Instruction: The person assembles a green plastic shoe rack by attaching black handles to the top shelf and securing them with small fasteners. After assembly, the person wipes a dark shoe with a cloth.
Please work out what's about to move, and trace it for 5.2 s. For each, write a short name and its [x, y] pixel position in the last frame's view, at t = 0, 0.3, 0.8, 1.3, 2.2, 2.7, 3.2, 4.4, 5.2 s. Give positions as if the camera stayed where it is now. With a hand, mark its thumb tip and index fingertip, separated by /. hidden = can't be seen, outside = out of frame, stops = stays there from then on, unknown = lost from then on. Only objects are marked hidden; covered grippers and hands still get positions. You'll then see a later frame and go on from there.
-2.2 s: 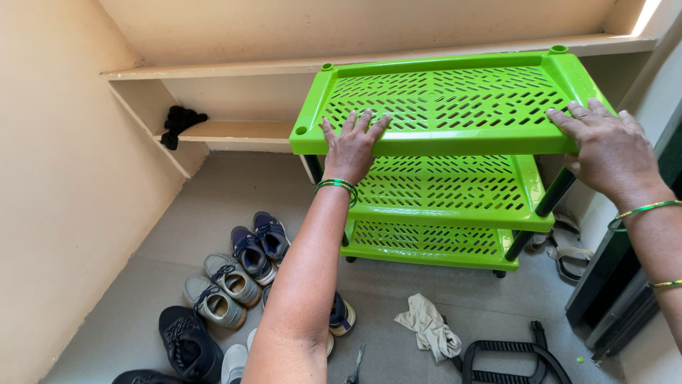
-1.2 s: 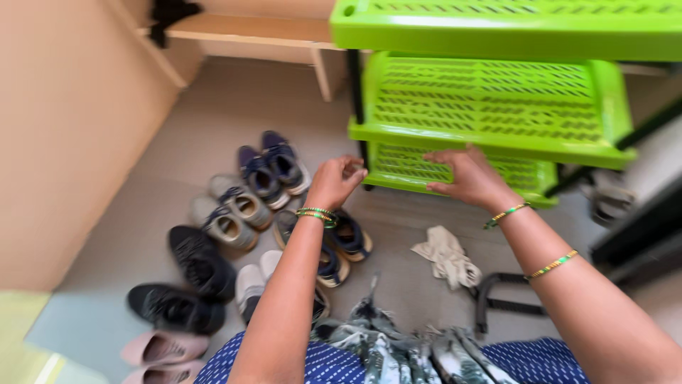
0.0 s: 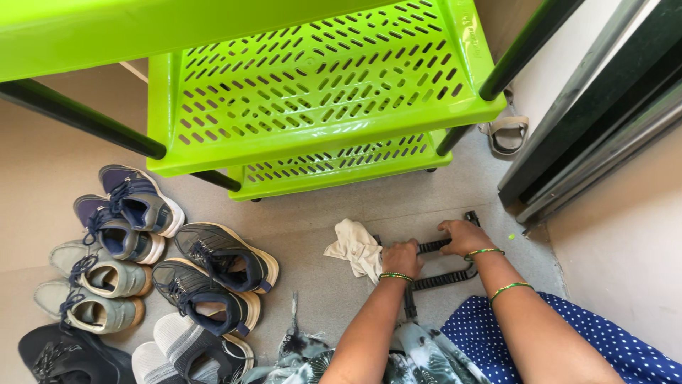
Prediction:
black U-shaped plastic handle: [432, 246] [405, 206] [282, 223] [264, 257] [166, 337] [164, 339] [248, 277] [148, 355] [156, 349]
off-white cloth: [356, 249] [356, 249] [351, 250] [336, 239] hidden [24, 357] [239, 158] [148, 286] [293, 225]
left hand: [418, 261]/[414, 251] [384, 223]/[379, 211] [263, 230]/[261, 245] [266, 268]/[253, 267] [270, 332]/[220, 354] [279, 301]/[224, 325] [268, 288]/[250, 280] [183, 316]/[154, 327] [238, 307]/[190, 292]
right hand: [445, 254]/[442, 228] [426, 180]/[426, 176] [362, 264]/[346, 245] [344, 222]/[339, 214] unknown

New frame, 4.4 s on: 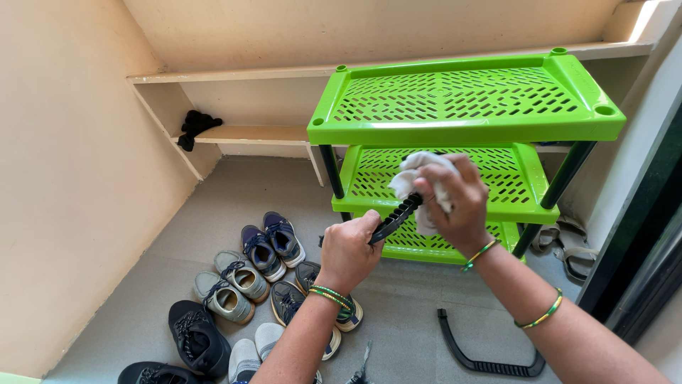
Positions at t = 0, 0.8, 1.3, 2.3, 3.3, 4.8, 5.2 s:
black U-shaped plastic handle: [395, 217] [389, 223] [376, 212] [387, 218] [360, 208] [365, 217] [367, 231]
off-white cloth: [422, 183] [439, 206] [448, 203] [463, 219] [463, 212] [443, 247] [446, 250]
left hand: [383, 231]/[376, 227] [408, 231]/[381, 228] [391, 221]/[377, 224] [396, 228]/[376, 229] [377, 216]/[368, 219] [374, 215]/[349, 210] [384, 241]/[352, 235]
right hand: [416, 178]/[424, 169] [422, 211]/[418, 189] [444, 195]/[433, 177] [431, 213]/[425, 201] [444, 196]/[441, 186] [405, 230]/[408, 220] [421, 211]/[401, 217]

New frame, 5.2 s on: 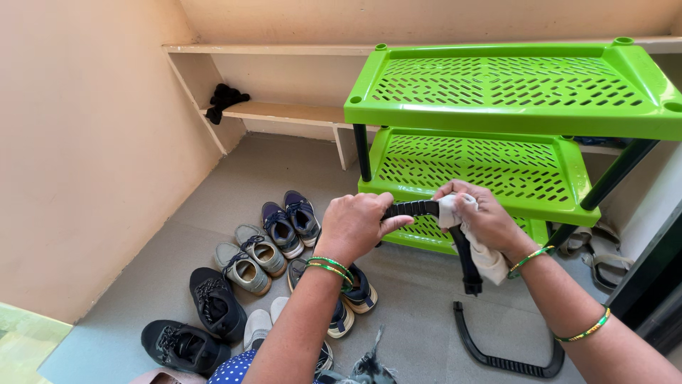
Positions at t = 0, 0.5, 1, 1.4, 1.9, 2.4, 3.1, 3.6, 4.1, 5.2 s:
black U-shaped plastic handle: [396, 210] [376, 182] [398, 199] [392, 193] [374, 185] [373, 188] [428, 161] [434, 162] [439, 158] [439, 158]
off-white cloth: [476, 237] [488, 237] [488, 236] [487, 233] [477, 241] [492, 238] [513, 239] [495, 244] [498, 271] [489, 310]
left hand: [414, 221]/[380, 213] [396, 196]/[361, 197] [414, 211]/[380, 207] [407, 204]/[373, 203] [389, 190]/[358, 193] [373, 195]/[355, 204] [394, 195]/[408, 205] [417, 191]/[431, 202] [454, 237]/[446, 246] [454, 304]/[463, 304]
right hand: [454, 195]/[431, 200] [449, 202]/[444, 204] [444, 196]/[441, 198] [444, 196]/[440, 196] [453, 203]/[442, 193] [473, 193]/[468, 191] [540, 202]/[531, 208] [514, 207]/[509, 210] [485, 234]/[482, 240] [470, 281]/[473, 282]

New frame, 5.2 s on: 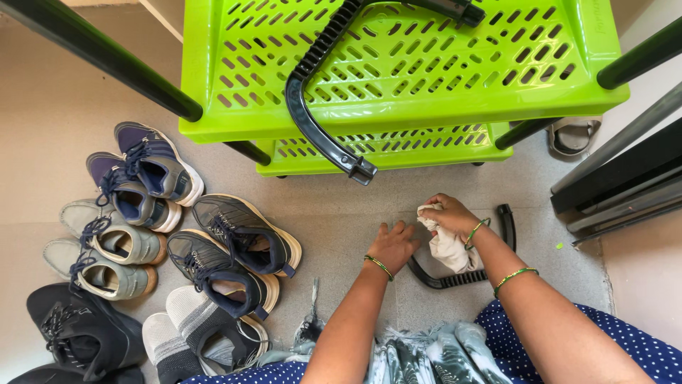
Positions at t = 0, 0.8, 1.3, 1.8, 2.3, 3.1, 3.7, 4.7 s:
black U-shaped plastic handle: [461, 278] [482, 340] outside [264, 367] [249, 335] [363, 266] [390, 255] [356, 341]
off-white cloth: [448, 241] [483, 287] [437, 351] [611, 363] [439, 333] [660, 336] outside [475, 356]
left hand: [406, 250]/[417, 244] [450, 297]/[414, 289] outside/[235, 330] outside [382, 343]/[361, 351] [378, 365]/[328, 362] [392, 371]/[360, 319] outside/[138, 363]
right hand: [421, 212]/[423, 208] [467, 249]/[446, 223] [348, 332]/[349, 268] [598, 266]/[628, 135] [429, 261]/[426, 246] outside [439, 374]/[509, 276] [385, 363]/[376, 307]

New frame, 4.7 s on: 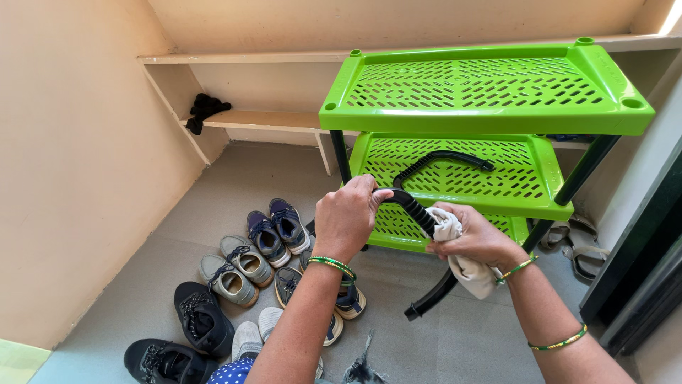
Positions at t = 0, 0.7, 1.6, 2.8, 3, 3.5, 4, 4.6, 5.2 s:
black U-shaped plastic handle: [420, 215] [418, 219] [402, 208] [402, 218] [395, 213] [373, 198] [396, 221] [361, 170] [392, 184]
off-white cloth: [462, 254] [459, 255] [472, 248] [478, 250] [468, 245] [467, 242] [466, 251] [489, 222] [507, 213]
left hand: [392, 190]/[370, 193] [381, 187]/[362, 193] [380, 217]/[356, 214] [408, 230]/[378, 224] [406, 225]/[373, 218] [389, 208]/[358, 207] [408, 232]/[378, 223] [377, 178]/[347, 196] [406, 191]/[375, 192]
right hand: [425, 251]/[425, 230] [423, 247]/[420, 225] [444, 216]/[444, 208] [444, 218]/[446, 217] [445, 216]/[443, 211] [445, 210]/[444, 209] [437, 221]/[440, 220] [476, 201]/[472, 171] [536, 149]/[516, 160]

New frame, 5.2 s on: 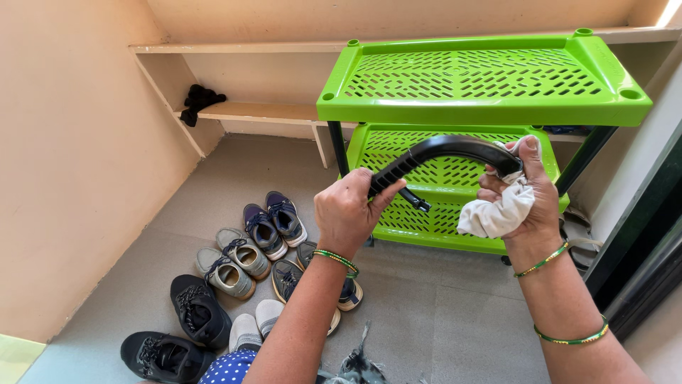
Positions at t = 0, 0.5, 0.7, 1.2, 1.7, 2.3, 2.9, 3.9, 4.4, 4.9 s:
black U-shaped plastic handle: [388, 175] [370, 164] [368, 164] [353, 164] [358, 199] [393, 212] outside outside outside outside
off-white cloth: [503, 203] [498, 174] [499, 174] [472, 223] [448, 303] [431, 329] [431, 329] hidden hidden hidden
left hand: [402, 181]/[371, 183] [387, 167]/[371, 180] [385, 168]/[367, 180] [367, 174]/[335, 179] [370, 210]/[343, 207] [397, 229]/[372, 210] [432, 172]/[418, 138] [554, 147]/[548, 80] [557, 150]/[553, 82] [559, 151]/[554, 81]
right hand: [533, 139]/[513, 150] [487, 143]/[500, 135] [497, 130]/[498, 136] [466, 163]/[446, 189] [434, 277]/[438, 271] [443, 228]/[441, 244] outside outside/[654, 32] [658, 1]/[640, 37] [646, 6]/[634, 39]

